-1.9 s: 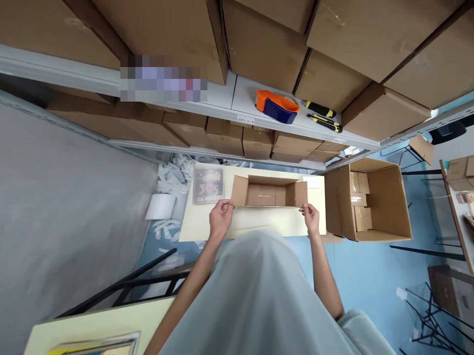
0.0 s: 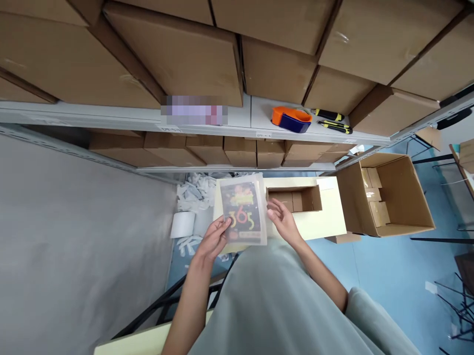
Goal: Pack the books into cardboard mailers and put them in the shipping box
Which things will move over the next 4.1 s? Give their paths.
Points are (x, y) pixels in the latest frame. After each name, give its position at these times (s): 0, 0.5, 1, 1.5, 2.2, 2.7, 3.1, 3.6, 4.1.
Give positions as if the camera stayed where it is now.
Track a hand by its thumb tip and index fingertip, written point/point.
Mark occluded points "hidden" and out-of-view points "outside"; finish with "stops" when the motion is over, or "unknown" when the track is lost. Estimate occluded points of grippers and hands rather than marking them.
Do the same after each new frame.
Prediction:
book in translucent sleeve: (242, 211) (302, 213) (320, 213) (300, 192) (286, 203) (295, 195) (295, 195) (295, 195) hidden
left hand: (231, 219)/(233, 218) (291, 219)/(285, 213) (303, 216)/(298, 214) (278, 214)/(279, 211) (280, 219)/(282, 218) (274, 213)/(267, 203) (287, 217)/(278, 199) (277, 198)/(270, 179) (273, 198)/(271, 197)
right hand: (267, 213)/(269, 199) (324, 209)/(320, 218) (334, 213)/(330, 214) (312, 192)/(308, 189) (289, 202)/(290, 197) (321, 203)/(322, 198) (301, 222)/(303, 200) (309, 197)/(316, 179) (310, 195)/(306, 193)

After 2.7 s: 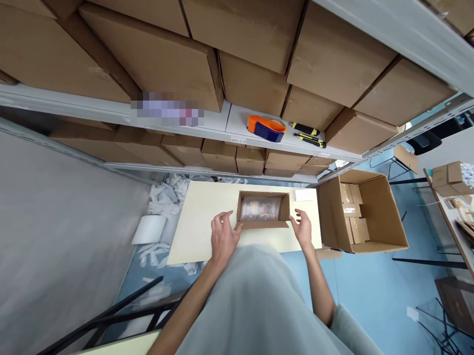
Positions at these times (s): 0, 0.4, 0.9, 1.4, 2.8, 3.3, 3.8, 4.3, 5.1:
small cardboard mailer box: (263, 210) (263, 210) (263, 207) (263, 207) (250, 214) stops
orange and blue tape dispenser: (267, 128) (267, 128) (267, 128) (267, 128) (267, 128) (258, 128) (262, 193) (264, 213) (255, 232)
left hand: (239, 222)/(233, 211) (254, 227)/(247, 208) (247, 206)/(241, 186) (243, 207)/(242, 206) (240, 182)/(245, 180) (255, 151)/(261, 146) (253, 207)/(251, 206) (250, 230)/(249, 224) (236, 226)/(240, 228)
right hand: (291, 215)/(294, 210) (270, 234)/(274, 211) (282, 208)/(291, 191) (283, 207)/(281, 204) (272, 174)/(270, 165) (265, 144)/(262, 129) (260, 204)/(262, 198) (254, 225)/(254, 225) (255, 247)/(257, 242)

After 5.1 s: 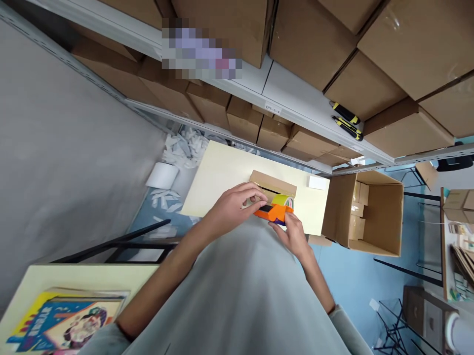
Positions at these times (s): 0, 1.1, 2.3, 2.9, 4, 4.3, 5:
small cardboard mailer box: (272, 190) (272, 190) (266, 189) (272, 191) (273, 193) (274, 193) (272, 204)
orange and blue tape dispenser: (276, 210) (283, 207) (274, 191) (303, 203) (302, 204) (305, 206) (308, 107)
left hand: (264, 201)/(265, 204) (236, 187)/(235, 189) (250, 181)/(251, 184) (250, 182)/(246, 180) unknown
right hand: (271, 224)/(272, 219) (277, 213)/(287, 217) (266, 195)/(279, 200) (303, 207)/(309, 212) (302, 207)/(307, 209) (304, 209)/(305, 209) (314, 122)/(315, 115)

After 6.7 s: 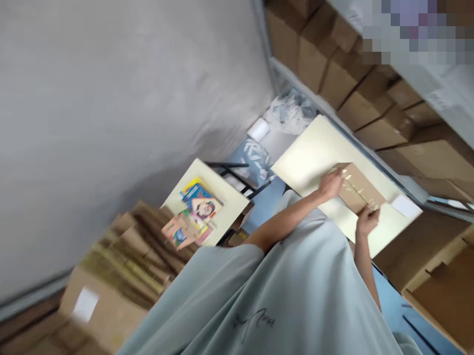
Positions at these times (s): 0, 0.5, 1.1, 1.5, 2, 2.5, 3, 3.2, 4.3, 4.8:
small cardboard mailer box: (358, 191) (366, 206) (394, 241) (388, 236) (393, 237) (389, 231) (377, 224) stops
white adhesive label: (405, 206) (405, 206) (405, 206) (405, 206) (405, 206) (405, 206) (405, 206) (405, 206) (407, 204) (396, 194)
left hand: (343, 180)/(343, 168) (347, 190)/(349, 179) (371, 226)/(373, 213) (366, 225)/(355, 217) (376, 227)/(364, 214) (386, 213)/(372, 201) (383, 199)/(374, 186) (394, 206)/(397, 197) (402, 207)/(394, 204) (392, 186)/(384, 184)
right hand: (369, 203)/(369, 203) (373, 228)/(372, 222) (408, 259)/(401, 247) (404, 268)/(389, 257) (409, 264)/(401, 251) (408, 236)/(404, 226) (406, 217)/(402, 214) (398, 208)/(397, 201) (409, 212)/(401, 209) (405, 211)/(402, 194)

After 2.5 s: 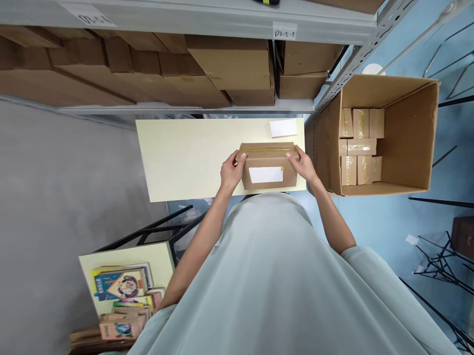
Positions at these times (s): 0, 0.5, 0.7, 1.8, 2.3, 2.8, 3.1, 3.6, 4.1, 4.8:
white adhesive label: (283, 127) (283, 127) (283, 127) (282, 125) (263, 125) (260, 127) (261, 127) (251, 125) (268, 166) (323, 172)
left hand: (245, 154)/(240, 151) (246, 141)/(238, 136) (266, 138)/(267, 127) (282, 130)/(280, 133) (256, 121)/(251, 125) (250, 118)/(251, 126) (252, 121)/(253, 128) (244, 118)/(243, 131) (255, 156)/(249, 168) (303, 178)/(293, 181)
right hand: (285, 155)/(292, 146) (283, 138)/(290, 135) (279, 134)/(276, 129) (289, 129)/(286, 132) (284, 132)/(271, 120) (279, 137)/(270, 123) (280, 139)/(270, 123) (279, 146)/(269, 122) (285, 148)/(281, 160) (309, 188)/(301, 197)

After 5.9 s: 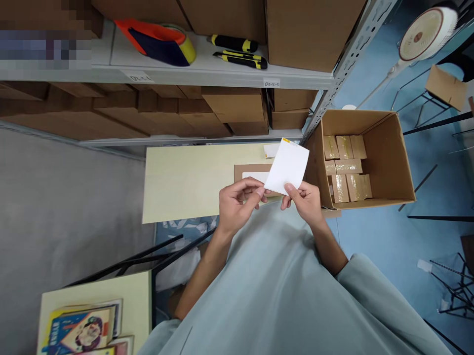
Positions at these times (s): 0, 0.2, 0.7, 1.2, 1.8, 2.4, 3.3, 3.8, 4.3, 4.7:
white adhesive label: (287, 168) (289, 165) (273, 174) (298, 177) (325, 172) (322, 174) (309, 175) (267, 175) (147, 195) (130, 204)
white label backing paper: hidden hidden hidden (265, 178) (233, 159) (255, 164) (248, 157) (198, 176) outside hidden
left hand: (265, 188)/(264, 192) (270, 184)/(267, 189) (277, 185)/(278, 189) (246, 179)/(247, 180) (234, 167)/(231, 168) (253, 173)/(247, 175) (254, 166)/(247, 167) (200, 183)/(198, 188) (8, 199)/outside (87, 182)/(118, 182)
right hand: (285, 185)/(281, 197) (286, 179)/(282, 193) (281, 187)/(278, 189) (321, 171)/(320, 176) (334, 168)/(330, 174) (331, 172)/(327, 177) (316, 174)/(314, 180) (273, 174)/(275, 178) (150, 192)/(168, 198) (145, 221)/(150, 222)

